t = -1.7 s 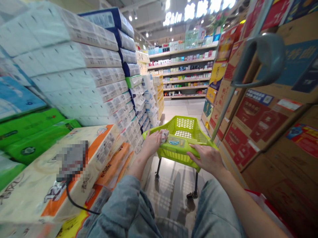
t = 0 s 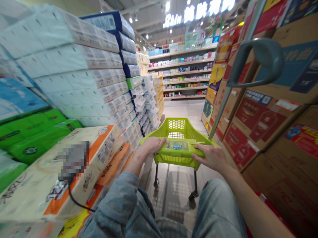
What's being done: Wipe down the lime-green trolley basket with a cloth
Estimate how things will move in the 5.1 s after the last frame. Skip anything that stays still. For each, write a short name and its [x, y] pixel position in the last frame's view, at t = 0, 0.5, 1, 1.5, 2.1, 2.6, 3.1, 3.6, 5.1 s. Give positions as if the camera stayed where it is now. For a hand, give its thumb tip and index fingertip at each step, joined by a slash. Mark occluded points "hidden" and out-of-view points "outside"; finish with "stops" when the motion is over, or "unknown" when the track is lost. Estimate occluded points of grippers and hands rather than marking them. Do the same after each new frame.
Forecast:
patterned white cloth: [162, 145] [161, 149] [173, 150] [146, 161] [156, 155] [164, 149] [158, 163] [166, 151] hidden
left hand: [166, 139]/[160, 145] [161, 153]/[161, 143] [167, 158]/[174, 148] [155, 142]/[155, 146] [161, 144]/[162, 149] [162, 158]/[165, 145] [166, 150]/[160, 150] [167, 158]/[168, 149] unknown
right hand: [192, 154]/[195, 148] [194, 153]/[195, 148] [194, 152]/[195, 146] [195, 149]/[194, 147] [197, 144]/[199, 147] [182, 138]/[184, 144] [180, 140]/[184, 144] [183, 139]/[185, 144] [187, 138]/[187, 143]

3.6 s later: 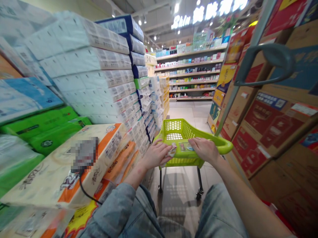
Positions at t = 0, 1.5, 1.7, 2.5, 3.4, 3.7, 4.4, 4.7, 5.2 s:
patterned white cloth: [171, 151] hidden [152, 147] [161, 151] [167, 164] [162, 156] [157, 157] [167, 157] [152, 157]

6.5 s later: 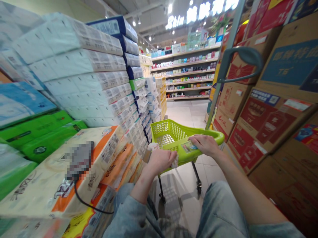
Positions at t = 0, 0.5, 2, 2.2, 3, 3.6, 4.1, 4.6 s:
patterned white cloth: [155, 149] [159, 149] [165, 153] [169, 154] [179, 155] [185, 150] [188, 149] [192, 148]
left hand: [176, 152]/[169, 160] [188, 160]/[180, 156] [160, 147]/[166, 152] [166, 149]/[171, 155] [178, 143]/[176, 147] [185, 154]/[185, 150] unknown

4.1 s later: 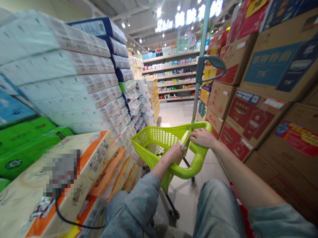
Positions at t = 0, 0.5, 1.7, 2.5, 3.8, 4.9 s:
lime-green shopping trolley: [167, 149] [167, 150] [171, 154] [167, 158] stops
patterned white cloth: [181, 151] [184, 149] [196, 142] hidden [193, 140] [201, 167]
right hand: [190, 137]/[190, 139] [192, 136]/[190, 138] [201, 135]/[198, 136] [197, 136]/[193, 136] [198, 135]/[194, 129] [196, 133]/[194, 130]

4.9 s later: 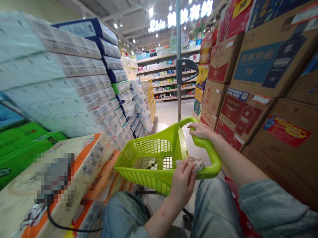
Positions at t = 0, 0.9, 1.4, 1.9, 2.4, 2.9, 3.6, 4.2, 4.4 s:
lime-green shopping trolley: [161, 157] [160, 153] [161, 154] [161, 154] [162, 152] [160, 152] [162, 150] [167, 148] [168, 148]
patterned white cloth: [194, 164] [167, 161] [190, 164] [187, 164] [163, 163] [169, 161] [154, 159] [168, 153] [169, 154]
left hand: [194, 173]/[196, 163] [166, 165]/[167, 164] [193, 171]/[192, 168] [186, 165]/[187, 160] [161, 165]/[163, 157] [167, 162]/[170, 157] [152, 160]/[155, 156] [172, 165]/[169, 152] [171, 166]/[169, 154]
right hand: [190, 132]/[187, 128] [187, 133]/[187, 130] [188, 134]/[187, 130] [189, 133]/[187, 130] [189, 132]/[186, 129] [188, 132]/[186, 129] [190, 133]/[188, 129] [196, 132]/[195, 129] [196, 132]/[195, 129]

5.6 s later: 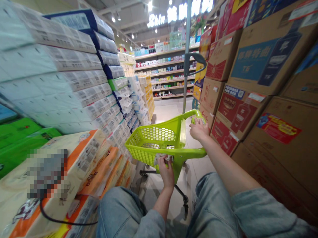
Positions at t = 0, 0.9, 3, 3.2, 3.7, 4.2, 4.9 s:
patterned white cloth: [163, 159] [160, 160] hidden [170, 165] [164, 155] [165, 142] [168, 151]

